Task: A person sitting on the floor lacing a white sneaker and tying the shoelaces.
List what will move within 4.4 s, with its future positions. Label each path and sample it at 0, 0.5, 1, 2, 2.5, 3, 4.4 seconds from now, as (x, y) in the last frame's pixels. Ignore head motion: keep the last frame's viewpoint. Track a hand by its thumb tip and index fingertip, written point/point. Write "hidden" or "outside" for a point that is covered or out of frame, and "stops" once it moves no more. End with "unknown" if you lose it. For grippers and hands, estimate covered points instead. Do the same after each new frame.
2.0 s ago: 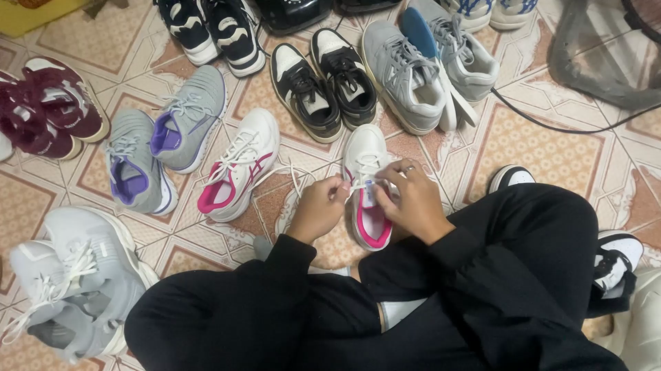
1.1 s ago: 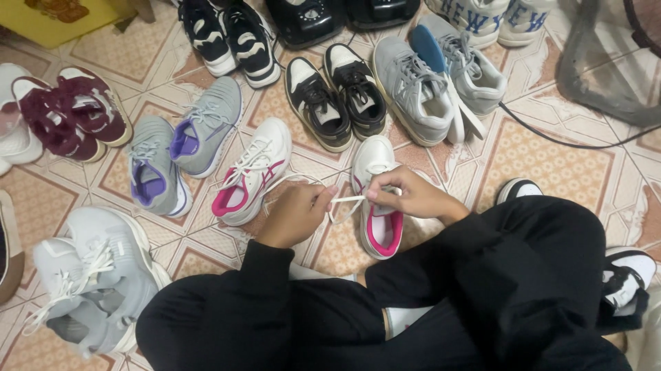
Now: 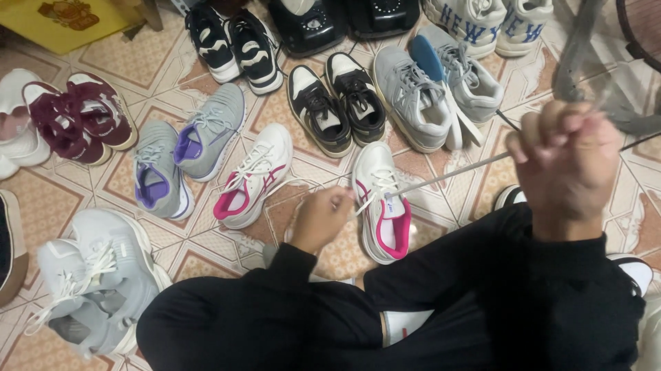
white sneaker with pink lining: (380, 202) (376, 203) (376, 198) (375, 193) (375, 190) (369, 194) (366, 189)
white shoelace: (413, 187) (400, 223) (371, 218) (368, 212) (365, 204) (357, 193) (356, 198)
left hand: (352, 196)/(351, 199) (372, 213)/(365, 209) (362, 208)/(363, 201) (364, 204)/(360, 197) (358, 198)/(361, 194) (342, 194)/(343, 193) (353, 187)/(349, 190)
right hand: (595, 115)/(568, 131) (480, 169)/(474, 174) (367, 199)/(369, 203) (371, 199)/(376, 201) (367, 197)/(373, 200) (372, 200)/(376, 202) (368, 205)/(369, 205)

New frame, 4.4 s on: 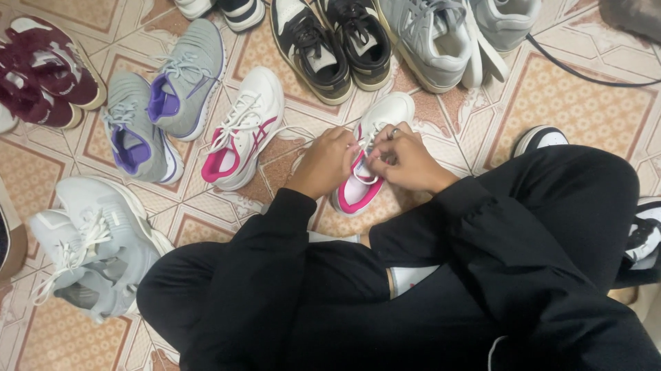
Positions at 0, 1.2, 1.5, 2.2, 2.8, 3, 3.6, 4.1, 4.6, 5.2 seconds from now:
white sneaker with pink lining: (372, 153) (370, 141) (370, 141) (369, 144) (370, 143) (373, 142) (374, 145) (373, 142) (368, 141) (369, 138)
white shoelace: (360, 160) (348, 134) (348, 134) (344, 134) (338, 121) (341, 121) (342, 122) (342, 119) (331, 100) (329, 81)
left hand: (357, 147)/(353, 151) (329, 118)/(335, 123) (328, 118)/(335, 124) (313, 116)/(319, 119) (302, 90)/(307, 95) (309, 90)/(310, 98) (308, 93)/(306, 100) (307, 89)/(306, 94) (297, 58)/(294, 66) (295, 38)/(294, 36)
right hand: (375, 166)/(376, 167) (354, 152)/(362, 152) (362, 159)/(363, 153) (360, 162)/(368, 158) (360, 158)/(369, 156) (369, 160)/(369, 154) (374, 148)/(378, 145) (376, 145)/(378, 139) (368, 143)/(374, 138) (365, 147)/(366, 136)

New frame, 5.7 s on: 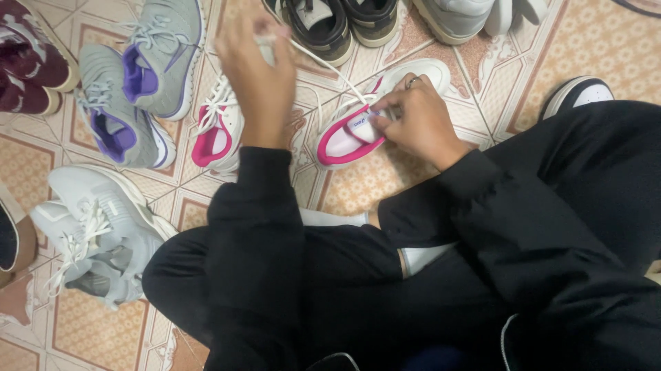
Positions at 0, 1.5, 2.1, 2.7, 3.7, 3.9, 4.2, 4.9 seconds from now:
white sneaker with pink lining: (380, 111) (374, 142) (399, 175) (399, 175) (365, 152) (363, 146) (359, 137) (353, 132)
white shoelace: (328, 68) (393, 109) (440, 124) (548, 167) (276, 291) (254, 245) (206, 183) (179, 164)
left hand: (279, 36)/(274, 26) (350, 162)/(344, 144) (392, 143)/(400, 144) (487, 201)/(496, 210) (107, 282)/(188, 239) (68, 238)/(114, 216) outside/(44, 169) outside/(28, 156)
right hand: (374, 122)/(377, 110) (439, 89)/(425, 115) (534, 124)/(477, 154) (651, 126)/(559, 133) (394, 184)/(390, 172) (393, 171)/(387, 155) (369, 173)/(376, 148) (366, 169)/(370, 142)

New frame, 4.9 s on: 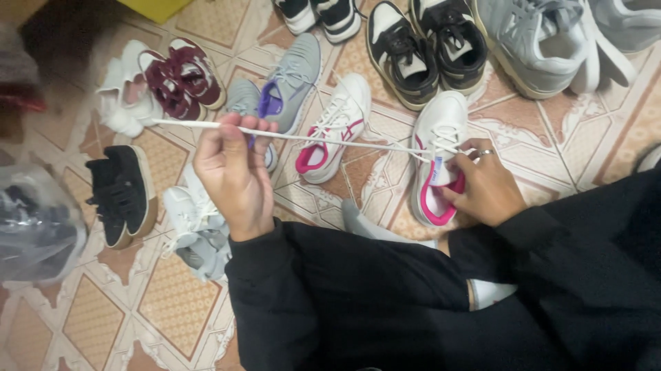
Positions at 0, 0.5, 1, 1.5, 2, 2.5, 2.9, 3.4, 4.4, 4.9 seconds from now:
white sneaker with pink lining: (438, 158) (445, 157) (447, 157) (442, 159) (446, 157) (446, 156) (447, 155) (447, 156) (450, 156) (456, 156)
white shoelace: (320, 140) (339, 149) (432, 129) (425, 151) (427, 152) (433, 154) (434, 154) (442, 153) (453, 164) (463, 152)
left hand: (222, 129)/(236, 116) (237, 135)/(252, 117) (439, 95)/(449, 80) (435, 153)/(436, 150) (433, 154)/(435, 151) (429, 158)/(429, 158) (433, 159)/(434, 159) (440, 157)/(439, 160) (449, 166)/(447, 162) (469, 160)/(466, 158)
right hand: (446, 194)/(454, 169) (443, 192)/(453, 170) (454, 183)/(456, 175) (457, 180)/(462, 178) (458, 178)/(464, 180) (456, 179)/(464, 184) (457, 178)/(463, 181) (456, 179)/(460, 182) (452, 182)/(457, 183) (447, 184)/(456, 182)

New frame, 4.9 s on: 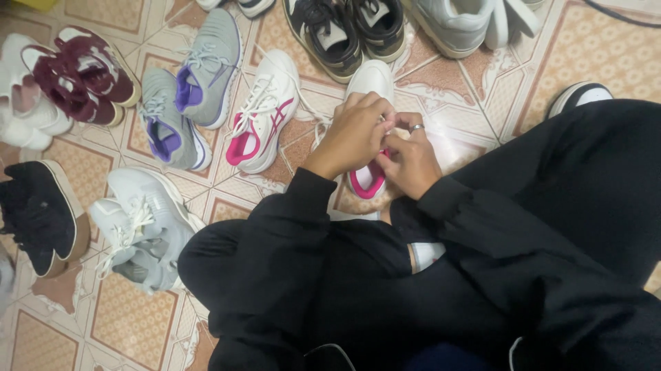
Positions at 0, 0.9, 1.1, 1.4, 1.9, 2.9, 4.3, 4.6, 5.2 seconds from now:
white sneaker with pink lining: (369, 128) (378, 163) (381, 125) (379, 144) (372, 123) (368, 124) (374, 136) (373, 136) (366, 137)
white shoelace: (384, 121) (480, 230) (544, 225) (418, 158) (397, 135) (393, 129) (389, 137) (384, 137) (378, 135)
left hand: (390, 127)/(388, 126) (562, 237)/(548, 236) (593, 251)/(573, 242) (384, 125)/(391, 110) (358, 138)/(355, 120) (355, 134)/(357, 122) (351, 125)/(349, 112) (351, 127)/(347, 118) (334, 137)/(334, 147)
right hand: (377, 154)/(385, 151) (392, 164)/(388, 151) (397, 160)/(393, 144) (413, 134)/(426, 151) (421, 136)/(432, 148) (468, 122)/(437, 106) (391, 129)/(395, 134) (389, 133)/(402, 148) (388, 126)/(404, 141)

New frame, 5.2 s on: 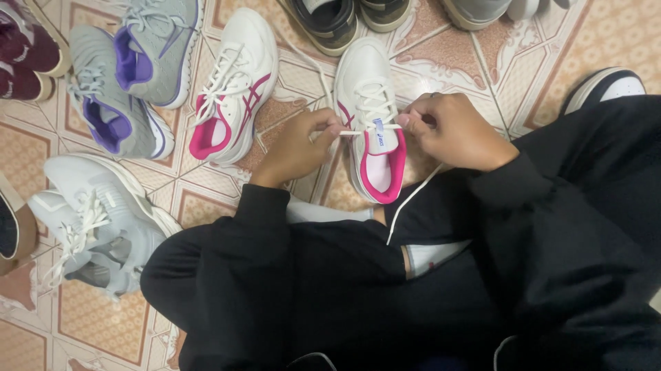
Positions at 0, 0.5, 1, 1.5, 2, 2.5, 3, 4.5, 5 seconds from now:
white sneaker with pink lining: (371, 121) (371, 121) (371, 121) (371, 121) (371, 121) (371, 121) (371, 121) (373, 121) (372, 138)
white shoelace: (388, 127) (390, 127) (405, 132) (417, 140) (436, 161) (474, 189) (524, 304) hidden (380, 147)
left hand: (336, 128)/(335, 140) (319, 138)/(319, 151) (288, 146)/(289, 148) (331, 145)/(335, 122) (419, 168)/(413, 178) (443, 222)/(439, 229) (537, 362)/(543, 367) (358, 143)/(358, 136) (393, 152)/(388, 156)
right hand: (402, 117)/(418, 135) (413, 123)/(428, 140) (461, 129)/(460, 144) (469, 150)/(458, 168) (460, 152)/(464, 174) (509, 165)/(502, 181) (492, 284)/(497, 249) (404, 148)/(403, 141) (406, 145)/(401, 136)

